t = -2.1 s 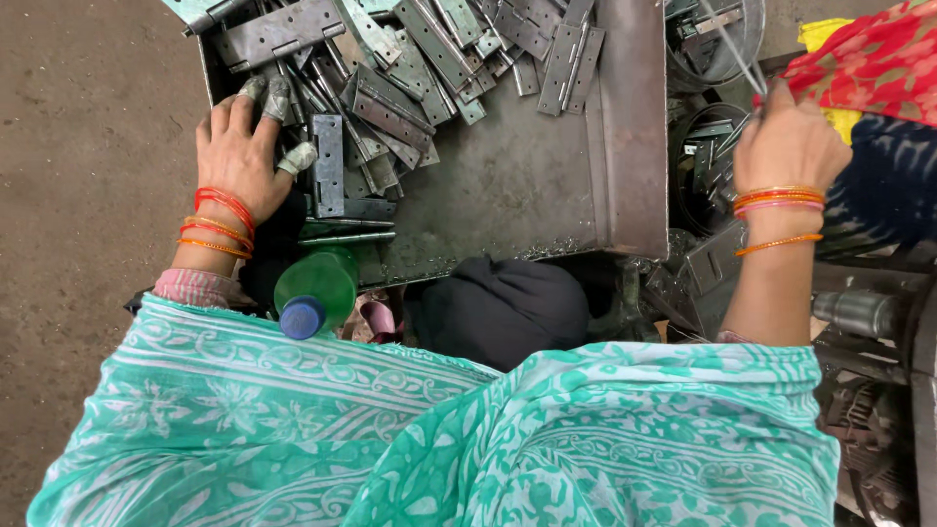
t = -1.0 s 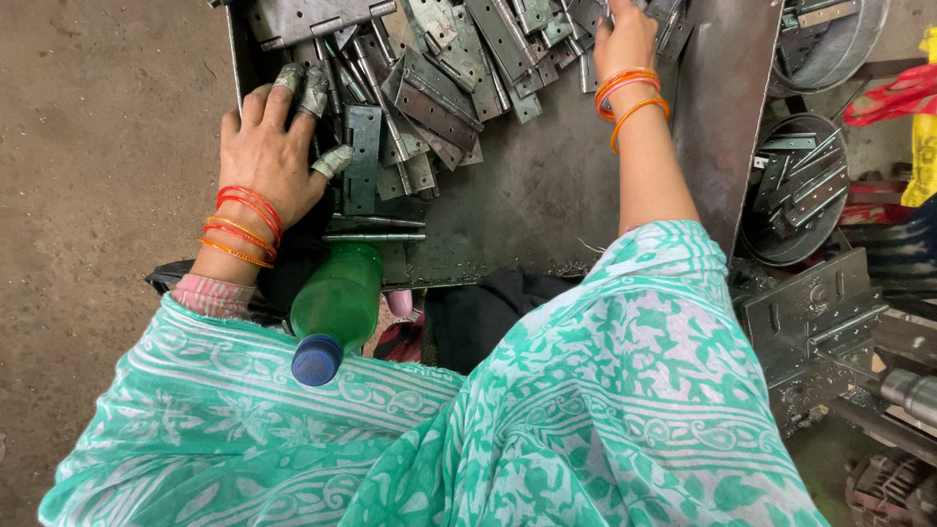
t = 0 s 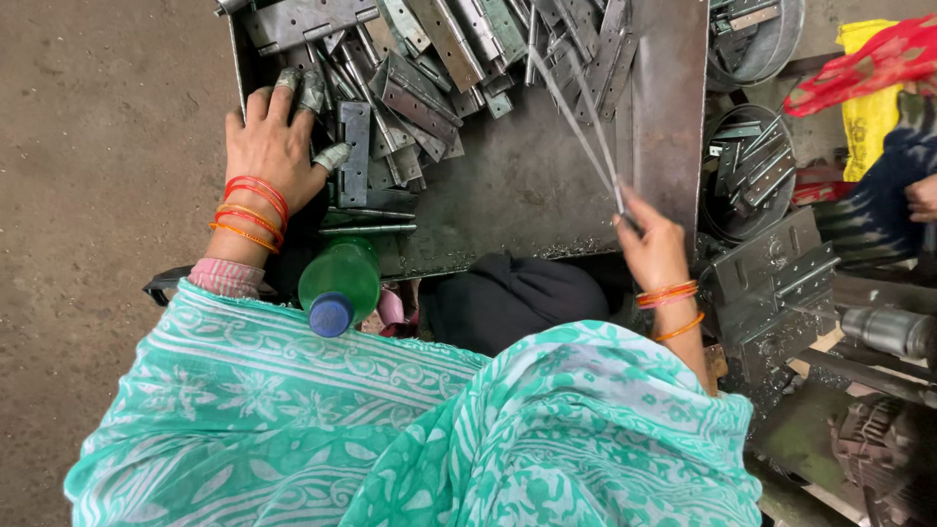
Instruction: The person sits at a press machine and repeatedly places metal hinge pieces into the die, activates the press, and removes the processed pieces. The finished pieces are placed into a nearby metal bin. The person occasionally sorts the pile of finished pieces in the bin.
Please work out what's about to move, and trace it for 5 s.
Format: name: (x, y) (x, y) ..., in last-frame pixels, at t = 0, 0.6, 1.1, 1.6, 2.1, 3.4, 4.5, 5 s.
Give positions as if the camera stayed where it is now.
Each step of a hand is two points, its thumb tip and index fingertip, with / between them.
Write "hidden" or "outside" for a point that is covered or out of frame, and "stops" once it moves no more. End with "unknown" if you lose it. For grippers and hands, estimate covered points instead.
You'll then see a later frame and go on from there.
bent wire hook: (583, 124) (620, 20) (592, 71) (590, 160) (594, 44) (560, 109) (585, 58) (582, 142)
left hand: (341, 153)/(305, 112) (336, 169)/(305, 128) (336, 168)/(304, 136) (334, 162)/(301, 125) (352, 167)/(319, 123) (348, 160)/(313, 119) (356, 165)/(324, 124) (348, 160)/(316, 121)
right hand: (615, 218)/(623, 179) (620, 53)/(630, 12) (595, 144)/(605, 109) (608, 240)/(615, 200) (599, 95)/(611, 54) (578, 198)/(581, 152) (588, 135)/(596, 89) (607, 229)/(610, 191)

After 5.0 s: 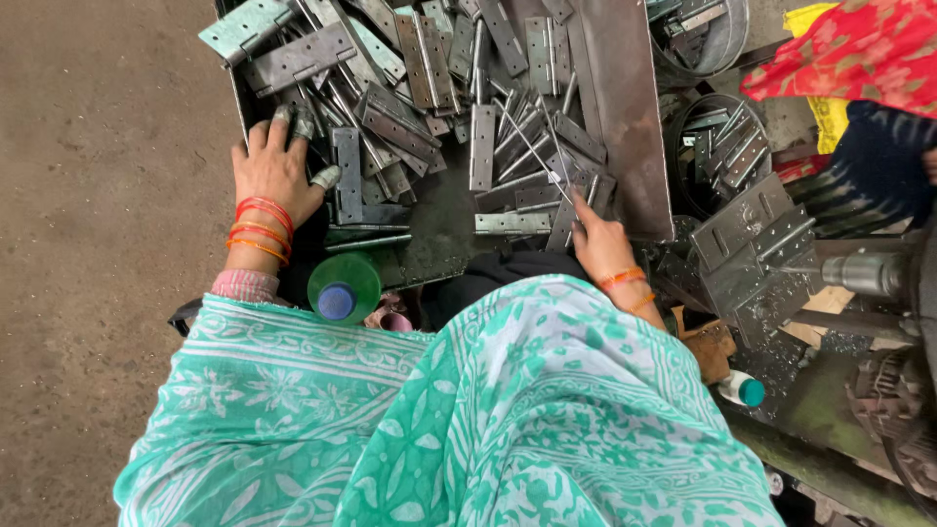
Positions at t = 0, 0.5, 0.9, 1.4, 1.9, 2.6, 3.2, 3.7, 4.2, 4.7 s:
bent wire hook: (539, 143) (548, 42) (542, 79) (545, 168) (591, 52) (541, 149) (655, 91) (641, 84) stops
steel hinge: (512, 222) (512, 222) (512, 222) (512, 222) (512, 222) (512, 222) (512, 222) (512, 222) (512, 222) (506, 183)
steel hinge: (482, 146) (483, 163) (483, 163) (457, 190) stops
left hand: (331, 178)/(301, 145) (335, 181)/(305, 148) (333, 180)/(305, 144) (332, 176)/(304, 138) (340, 183)/(311, 147) (332, 178)/(306, 143) (335, 147)/(304, 117) (319, 132)/(290, 101) (345, 160)/(319, 105) (484, 195)/(503, 169)
right hand: (575, 225)/(574, 189) (557, 79)/(561, 46) (562, 155)/(563, 117) (590, 251)/(584, 211) (592, 94)/(605, 70) (568, 219)/(573, 201) (653, 168)/(662, 150) (657, 171)/(678, 154) (665, 313)/(680, 283) (656, 329)/(663, 310)

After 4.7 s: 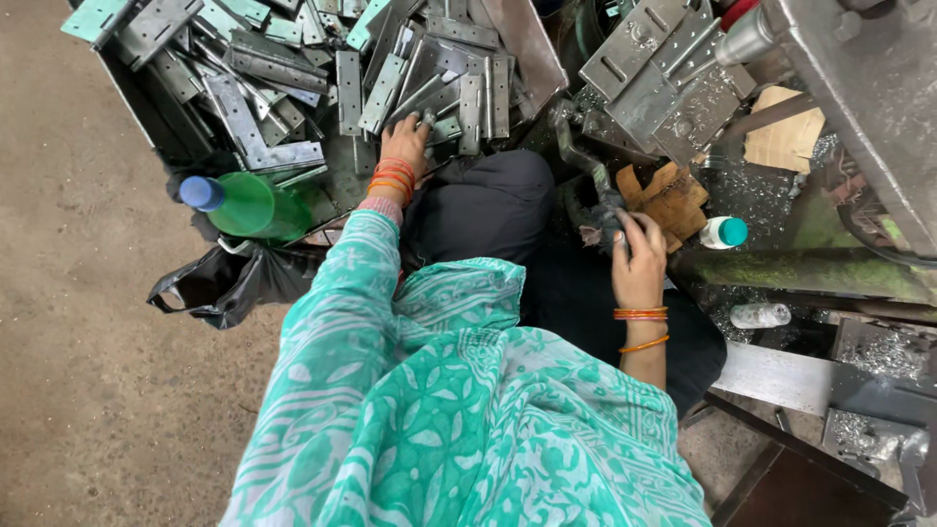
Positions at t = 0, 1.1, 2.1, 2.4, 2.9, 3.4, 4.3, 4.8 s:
steel hinge: (436, 133) (423, 128) (700, 95) (697, 89) (698, 83) (702, 74) (696, 67) (709, 73)
dark metal lever handle: (608, 202) (643, 220) (644, 216) (639, 194) (600, 223) (625, 186) (590, 220) (619, 195)
slotted steel sliding jig: (662, 73) (662, 73) (662, 73) (662, 73) (763, 69) (749, 62) (708, 66) (709, 78)
left hand: (421, 153)/(430, 120) (420, 128)/(410, 117) (624, 175)/(641, 138) (628, 145)/(629, 137) (643, 132)/(645, 127) (655, 115)/(645, 109) (651, 108)/(655, 101) (673, 103)/(665, 91)
right hand: (617, 233)/(619, 212) (623, 252)/(633, 229) (613, 241)/(624, 217) (605, 233)/(627, 202) (563, 250)/(598, 219) (587, 231)/(608, 207) (552, 257)/(566, 233) (578, 240)/(596, 217)

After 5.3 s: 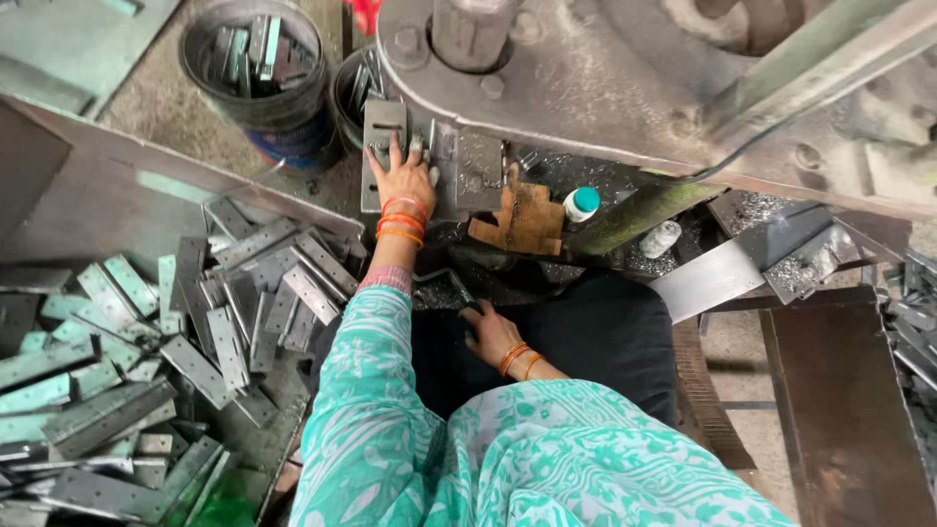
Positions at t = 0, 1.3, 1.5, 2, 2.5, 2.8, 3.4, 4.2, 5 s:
steel hinge: (432, 143) (448, 154) (461, 190) (471, 198) (435, 154) (438, 165) (430, 158) (417, 147) (415, 143)
dark metal lever handle: (461, 290) (493, 255) (491, 264) (491, 264) (491, 264) (464, 252) (495, 262) (446, 266) (441, 265)
slotted steel sliding jig: (429, 161) (437, 150) (437, 150) (437, 150) (437, 150) (437, 150) (446, 145) (419, 155) (412, 146)
left hand: (432, 168)/(424, 157) (430, 208)/(428, 189) (427, 200)/(420, 192) (430, 192)/(423, 181) (432, 224)/(427, 195) (427, 214)/(432, 198) (435, 199)/(440, 178) (422, 189)/(412, 185) (422, 189)/(417, 182)
right hand: (468, 336)/(462, 310) (474, 297)/(471, 265) (475, 263)/(496, 212) (503, 208)/(516, 195) (464, 214)/(449, 194) (466, 273)/(467, 234) (487, 315)/(483, 280) (459, 311)/(457, 281) (460, 304)/(458, 275)

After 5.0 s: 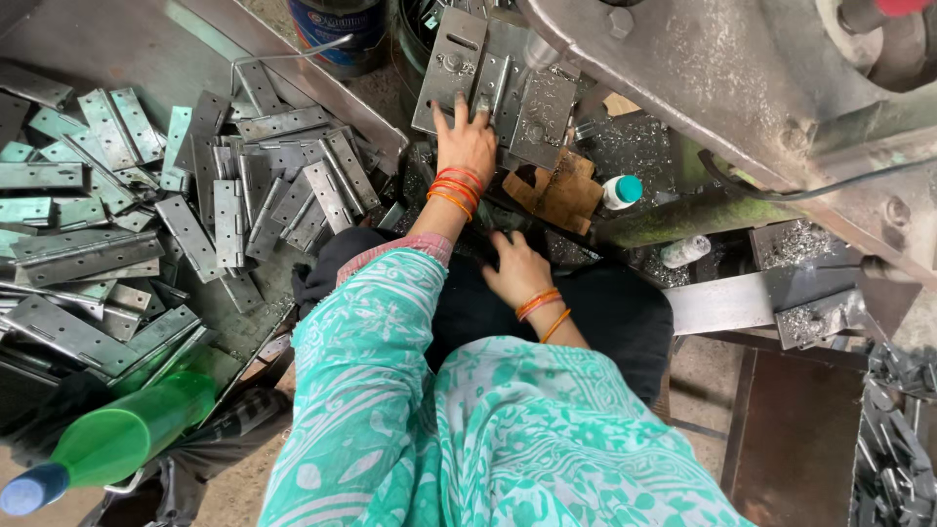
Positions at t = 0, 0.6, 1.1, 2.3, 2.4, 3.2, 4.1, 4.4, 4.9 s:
steel hinge: hidden hidden hidden hidden hidden (278, 147) (508, 69) stops
dark metal lever handle: (488, 227) (481, 245) (468, 271) (471, 263) (468, 258) (482, 240) (492, 235) (485, 237) (482, 237)
slotted steel sliding jig: (495, 91) (484, 101) (478, 95) (485, 107) (485, 107) (485, 107) (485, 107) (490, 97) (486, 92)
left hand: (489, 140)/(484, 131) (482, 139)/(479, 131) (482, 143)/(476, 131) (353, 186)/(339, 179) (334, 209)/(319, 191) (303, 198)/(292, 172) (494, 164)/(491, 148) (494, 161)/(489, 154) (481, 169)/(495, 154)
right hand: (485, 270)/(492, 241) (479, 284)/(484, 253) (461, 301)/(462, 278) (476, 286)/(481, 260) (470, 283)/(474, 256) (472, 278)/(477, 248) (495, 287)/(486, 247) (481, 283)/(485, 230) (483, 278)/(485, 235)

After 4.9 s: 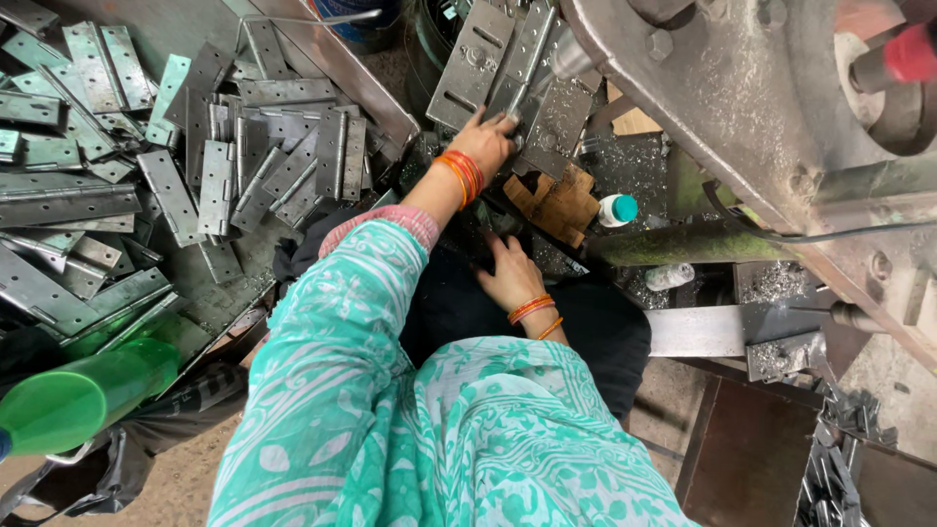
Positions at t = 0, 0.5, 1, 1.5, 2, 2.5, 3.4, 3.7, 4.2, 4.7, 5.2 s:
steel hinge: (529, 62) (536, 54) (535, 44) (541, 68) (525, 75) (536, 70) (524, 66) (533, 62) (530, 59) (533, 48) (512, 109)
dark metal lever handle: (486, 228) (476, 247) (490, 225) (506, 230) (491, 214) (504, 210) (483, 212) (476, 238) (483, 230) (481, 230) (483, 218)
slotted steel sliding jig: (512, 81) (517, 81) (519, 73) (539, 85) (523, 86) (532, 82) (513, 84) (517, 85) (511, 91) (517, 87) (524, 83)
left hand: (492, 159)/(508, 147) (501, 157)/(515, 132) (503, 135)/(505, 113) (523, 118)/(512, 107) (509, 122)/(501, 111) (522, 123)/(510, 108) (512, 112)/(500, 108) (515, 112)/(505, 105) (510, 105)/(502, 95) (511, 106)/(503, 98) (479, 163)/(483, 142)
right hand: (478, 270)/(486, 228) (464, 285)/(468, 259) (478, 267)/(486, 231) (490, 270)/(497, 245) (484, 259)/(491, 229) (488, 263)/(496, 237) (473, 258)/(485, 235) (459, 280)/(465, 255) (468, 277)/(479, 247) (471, 278)/(476, 250) (478, 251)/(483, 223)

